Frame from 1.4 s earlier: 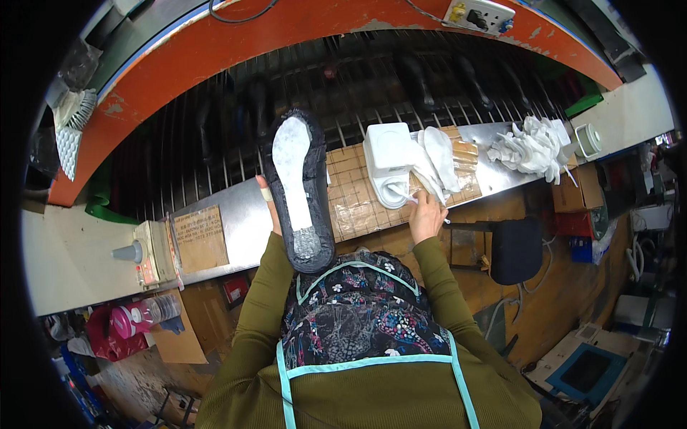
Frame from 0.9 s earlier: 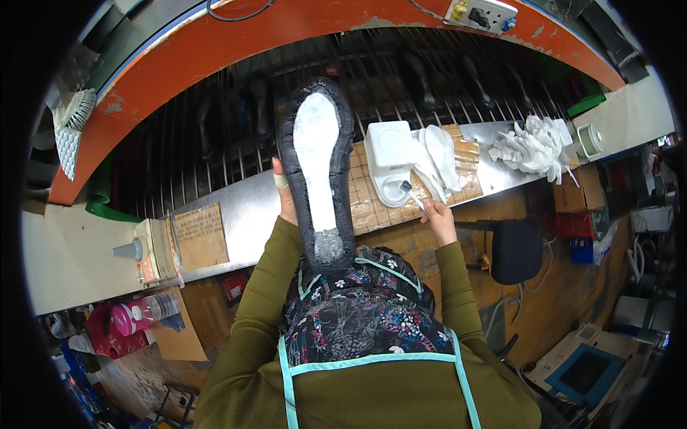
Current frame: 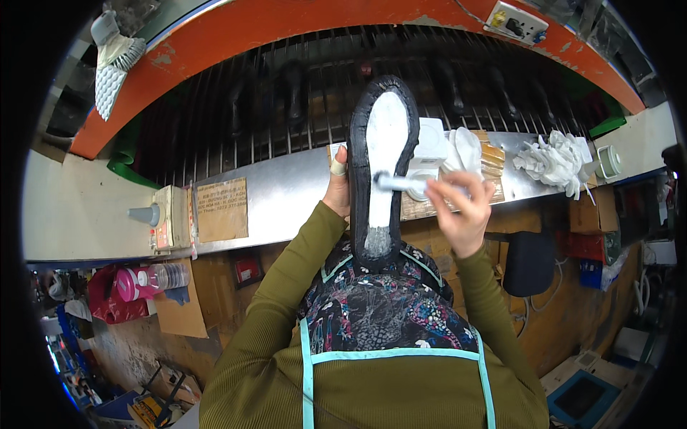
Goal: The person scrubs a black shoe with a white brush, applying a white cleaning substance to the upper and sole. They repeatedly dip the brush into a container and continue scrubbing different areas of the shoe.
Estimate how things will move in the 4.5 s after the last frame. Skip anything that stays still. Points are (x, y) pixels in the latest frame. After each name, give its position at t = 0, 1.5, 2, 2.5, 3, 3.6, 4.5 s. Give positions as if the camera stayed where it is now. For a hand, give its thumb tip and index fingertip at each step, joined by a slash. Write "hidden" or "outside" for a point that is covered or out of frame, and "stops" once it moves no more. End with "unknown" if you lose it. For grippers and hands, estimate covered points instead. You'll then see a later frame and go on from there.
black shoe with white insole on a teal last: (380, 172) (318, 166) (347, 129) (397, 90) hidden hidden hidden
black shoe with silvery streaked underside on a teal last: (448, 87) (448, 87) (448, 87) (448, 87) (436, 94) (415, 108) (277, 183)
small white brush: (416, 186) (445, 200) (441, 201) (437, 203) (437, 203) (437, 203) (452, 197)
left hand: (337, 145)/(381, 142) (256, 156)/(303, 144) (293, 146)/(314, 138) (260, 189)/(270, 182) (270, 173)/(278, 169) (355, 149)/(359, 138) (322, 213)/(291, 164)
right hand: (428, 193)/(432, 182) (442, 202)/(443, 200) (404, 140)/(386, 141) (386, 79)/(397, 74) (440, 107)/(459, 95) (449, 114)/(448, 85) (445, 200)/(449, 195)

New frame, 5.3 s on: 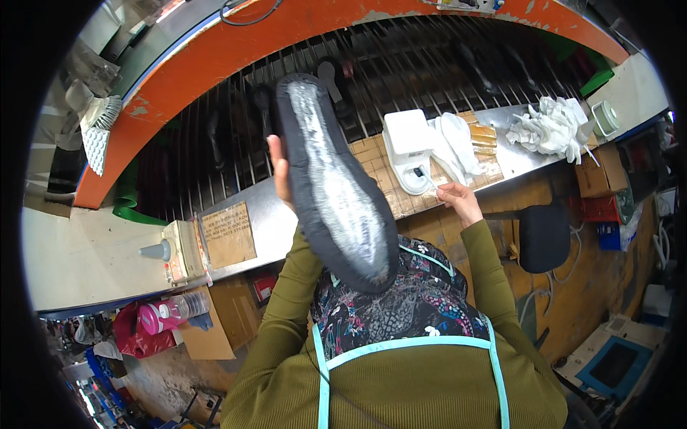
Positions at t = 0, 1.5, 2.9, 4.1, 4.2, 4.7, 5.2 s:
black shoe with silvery streaked underside on a teal last: (334, 184) (341, 181) (351, 157) (361, 163) (362, 163) (373, 157) (367, 156)
small white brush: (436, 187) (362, 98) (416, 202) (422, 197) (423, 198) (438, 203) (421, 172)
left hand: (329, 180)/(283, 161) (341, 186)/(332, 189) (349, 151)/(341, 139) (360, 157)/(347, 133) (362, 158)/(348, 132) (368, 152)/(347, 115) (364, 153)/(351, 119)
right hand: (439, 188)/(437, 189) (386, 106)/(383, 89) (429, 214)/(425, 201) (435, 202)/(433, 189) (436, 204)/(434, 191) (443, 212)/(439, 202) (431, 183)/(431, 171)

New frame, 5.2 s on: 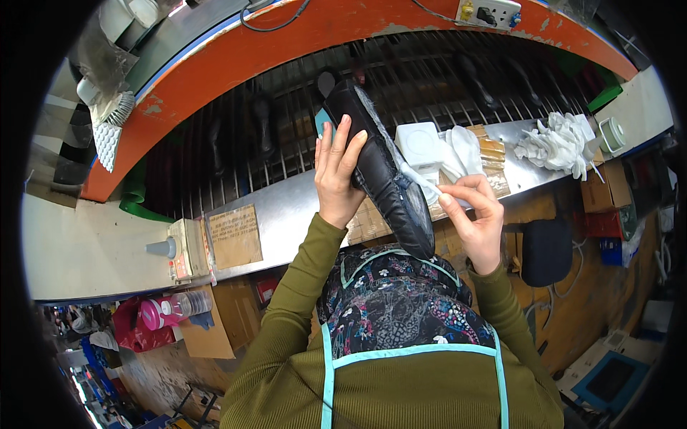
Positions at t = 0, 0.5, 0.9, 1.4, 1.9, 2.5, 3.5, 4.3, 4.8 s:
black shoe with silvery streaked underside on a teal last: (380, 168) (370, 166) (372, 166) (384, 173) (391, 179) (401, 198) (317, 202) (306, 205) (376, 171)
small white brush: (434, 189) (430, 194) (441, 208) (450, 206) (440, 193) (418, 171) (454, 200) (448, 208) (428, 164)
left hand: (377, 165)/(367, 132) (363, 159)/(349, 124) (365, 162)/(348, 121) (374, 170)/(353, 124) (389, 202)/(366, 140) (412, 260)/(415, 206) (305, 256)/(320, 204) (250, 197)/(299, 166) (352, 180)/(362, 146)
right hand: (442, 199)/(442, 187) (440, 203)/(438, 191) (449, 215)/(448, 204) (455, 212)/(454, 200) (443, 199)/(441, 185) (422, 178)/(419, 165) (459, 202)/(461, 201) (450, 207)/(446, 210) (441, 172)/(442, 158)

